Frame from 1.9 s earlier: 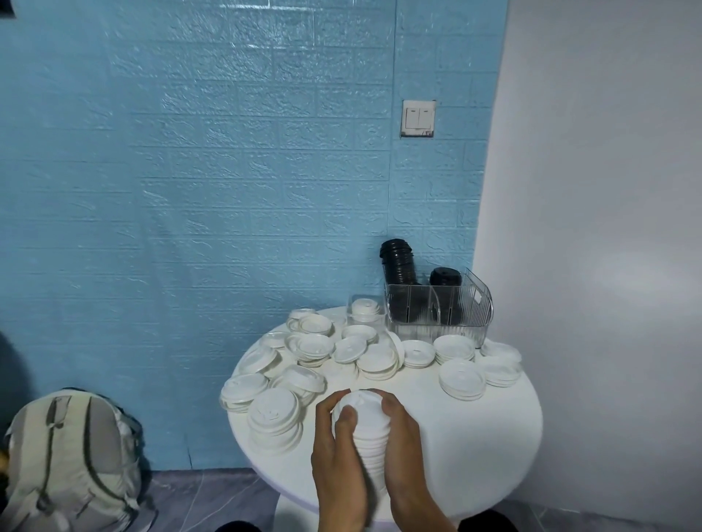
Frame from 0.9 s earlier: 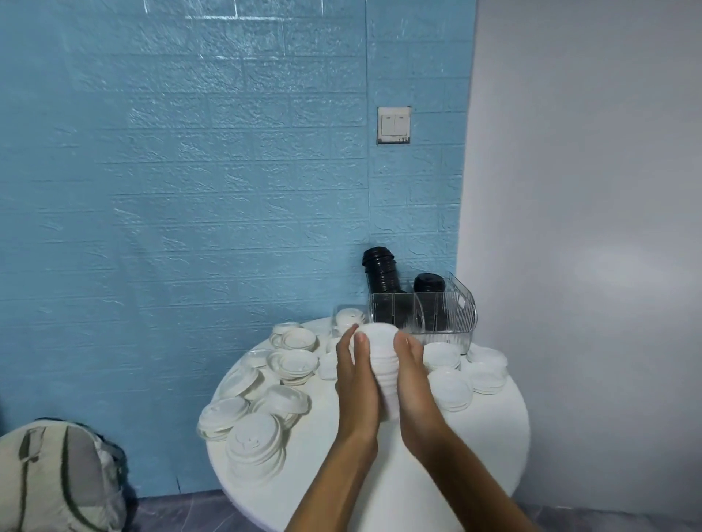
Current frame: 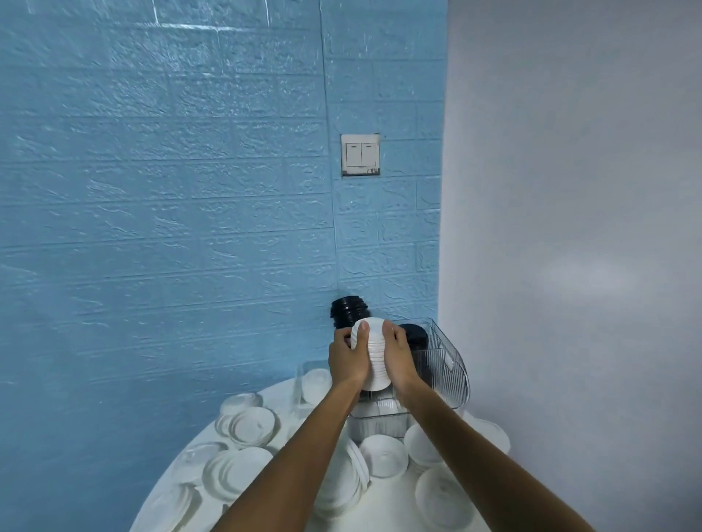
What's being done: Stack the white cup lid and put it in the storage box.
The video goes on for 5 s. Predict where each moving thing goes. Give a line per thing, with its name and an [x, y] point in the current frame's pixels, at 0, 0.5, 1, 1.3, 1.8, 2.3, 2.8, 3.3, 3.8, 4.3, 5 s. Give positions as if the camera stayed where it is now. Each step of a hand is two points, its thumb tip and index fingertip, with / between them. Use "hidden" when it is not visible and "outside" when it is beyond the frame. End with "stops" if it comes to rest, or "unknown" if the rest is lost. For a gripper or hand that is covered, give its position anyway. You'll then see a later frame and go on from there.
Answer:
tall stack of white cup lids: [373, 353] [368, 365] [366, 379] [368, 383] [365, 382] [368, 395] stops
left hand: [363, 322]/[358, 331] [372, 348]/[351, 332] [376, 376]/[351, 357] [379, 383]/[352, 363] [374, 388]/[355, 359] [373, 364]/[349, 335] outside outside outside outside outside
right hand: [385, 321]/[380, 324] [377, 333]/[376, 336] [374, 365]/[373, 364] [378, 371]/[376, 366] [370, 363]/[380, 351] [362, 343]/[357, 332] outside outside outside outside outside

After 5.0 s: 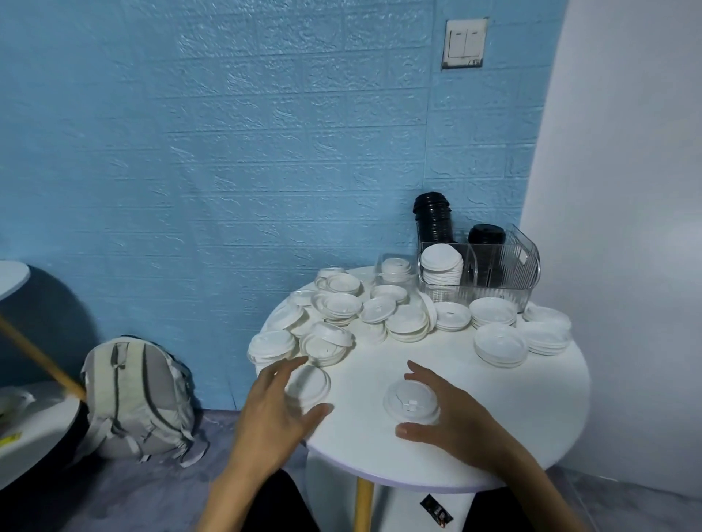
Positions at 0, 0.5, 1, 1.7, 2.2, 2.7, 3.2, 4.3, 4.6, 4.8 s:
stack of white cup lids: [411, 403] [416, 405] [421, 407] [420, 404] [417, 402] [417, 402] [420, 401] [421, 409] stops
small stack of white cup lids: [307, 386] [373, 381] [411, 396] hidden hidden hidden hidden hidden hidden hidden
small stack of white cup lids: [272, 348] [272, 348] [272, 348] [272, 348] [276, 345] [328, 351] [377, 370] [417, 402] stops
left hand: [330, 409]/[307, 359] [392, 402]/[373, 371] [429, 424]/[421, 393] [405, 395]/[404, 376] [304, 355]/[276, 332] [350, 379]/[332, 339] [401, 399]/[380, 352] [435, 423]/[421, 388] [426, 427]/[422, 399] [429, 431]/[419, 398]
right hand: [395, 431]/[409, 360] [395, 438]/[415, 351] [395, 441]/[401, 371] [398, 439]/[405, 378] [399, 439]/[404, 379] [400, 439]/[407, 371] [397, 437]/[412, 357] [404, 431]/[419, 391] [399, 433]/[417, 390] [395, 450]/[411, 387]

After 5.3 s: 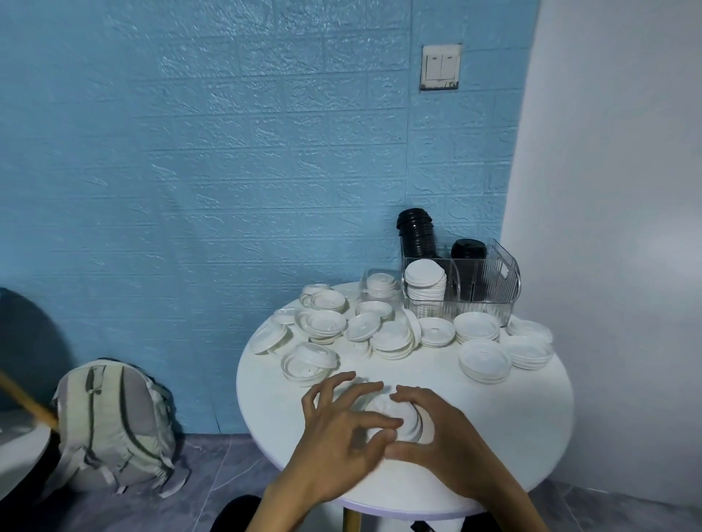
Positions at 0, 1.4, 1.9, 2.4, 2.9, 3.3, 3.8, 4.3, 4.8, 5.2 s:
stack of white cup lids: [396, 421] [395, 427] [401, 423] [393, 422] [396, 420] [396, 429] [398, 427] [397, 421] [393, 418] [385, 411]
small stack of white cup lids: [316, 356] [316, 356] [316, 356] [325, 353] [337, 353] [389, 416] [392, 417] hidden hidden hidden
small stack of white cup lids: [304, 370] [304, 370] [304, 370] [304, 370] [304, 370] [304, 370] [304, 370] [304, 370] [313, 361] [327, 369]
left hand: [399, 433]/[408, 414] [369, 381]/[368, 410] [385, 388]/[374, 412] [335, 368]/[320, 343] [360, 373]/[346, 345] [407, 454]/[399, 410] [405, 429]/[402, 419] [382, 397]/[378, 377] [338, 369]/[318, 334] [358, 386]/[331, 339]
right hand: [380, 453]/[391, 406] [378, 465]/[396, 373] [379, 431]/[384, 385] [387, 433]/[383, 388] [382, 441]/[393, 377] [375, 456]/[394, 378] [379, 448]/[390, 384] [382, 445]/[390, 381] [379, 449]/[387, 385] [374, 435]/[380, 379]

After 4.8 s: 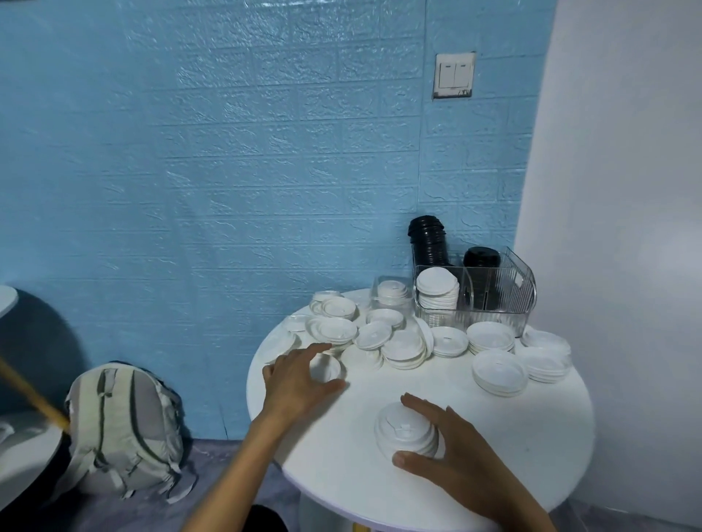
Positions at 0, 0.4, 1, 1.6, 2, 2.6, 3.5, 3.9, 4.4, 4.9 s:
stack of white cup lids: [406, 431] [397, 423] [389, 410] stops
small stack of white cup lids: [324, 370] [339, 379] [336, 384] [386, 399] [389, 401] hidden hidden hidden hidden hidden
small stack of white cup lids: hidden hidden hidden hidden [326, 382] [334, 387] [347, 396] [355, 386] [368, 379] [374, 384]
left hand: [349, 378]/[329, 342] [370, 397]/[342, 347] [357, 413]/[346, 345] [409, 417]/[380, 381] [410, 418]/[388, 383] [375, 408]/[365, 364] [363, 407]/[353, 392] [369, 385]/[355, 370] [380, 388]/[365, 354] [370, 376]/[363, 361]
right hand: [392, 463]/[400, 396] [386, 448]/[392, 389] [381, 436]/[385, 381] [384, 438]/[391, 369] [385, 437]/[389, 384] [383, 431]/[389, 395] [382, 423]/[388, 391] [383, 422]/[388, 387] [381, 424]/[384, 384] [379, 422]/[387, 362]

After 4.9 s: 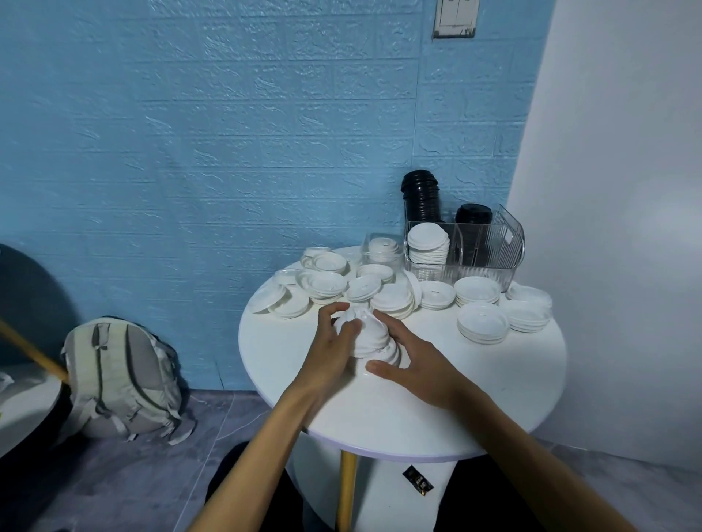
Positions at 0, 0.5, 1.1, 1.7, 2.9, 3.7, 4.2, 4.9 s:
small stack of white cup lids: [363, 330] [376, 336] [378, 340] [374, 344] hidden hidden hidden hidden
thin stack of white cup lids: [268, 297] [268, 297] [268, 297] [268, 297] [270, 292] [369, 342] [368, 343] hidden
left hand: [359, 323]/[353, 310] [375, 332]/[375, 318] [380, 335]/[373, 317] [372, 333]/[377, 330] [288, 288]/[275, 278] [384, 364]/[383, 339] [378, 361]/[380, 343] [315, 309]/[282, 279]
right hand: [367, 364]/[376, 310] [371, 362]/[379, 324] [380, 380]/[386, 331] [372, 361]/[374, 334] [369, 360]/[376, 330] [369, 381]/[379, 321] [366, 377]/[375, 329] [367, 373]/[374, 330]

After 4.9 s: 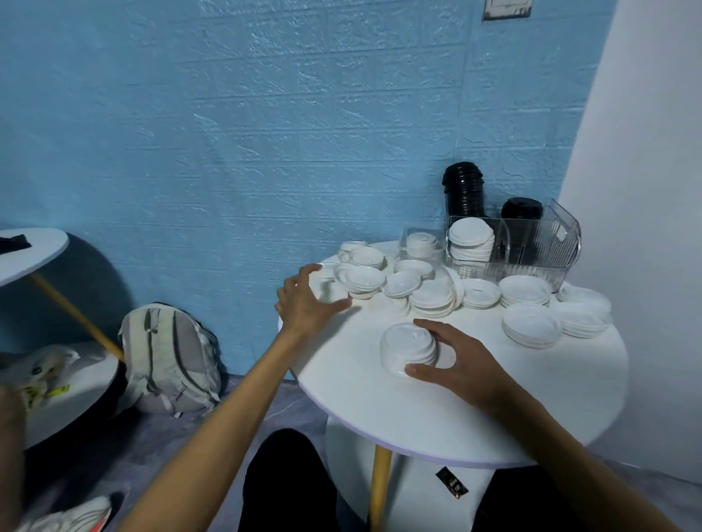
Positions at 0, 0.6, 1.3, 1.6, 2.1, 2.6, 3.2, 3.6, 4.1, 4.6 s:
small stack of white cup lids: [327, 292] [326, 295] [403, 306] [408, 326] [411, 335] [410, 335] hidden hidden hidden hidden
small stack of white cup lids: [361, 279] [361, 279] [361, 279] [361, 279] [361, 279] [361, 279] [367, 277] [374, 275] [389, 258] [407, 332]
left hand: [353, 304]/[321, 272] [348, 306]/[305, 274] [420, 317]/[398, 293] [424, 348]/[396, 323] [424, 343]/[422, 328] [424, 351]/[422, 330] [392, 271]/[378, 255] [389, 288]/[383, 260] [423, 285]/[397, 245] [436, 357]/[401, 325]

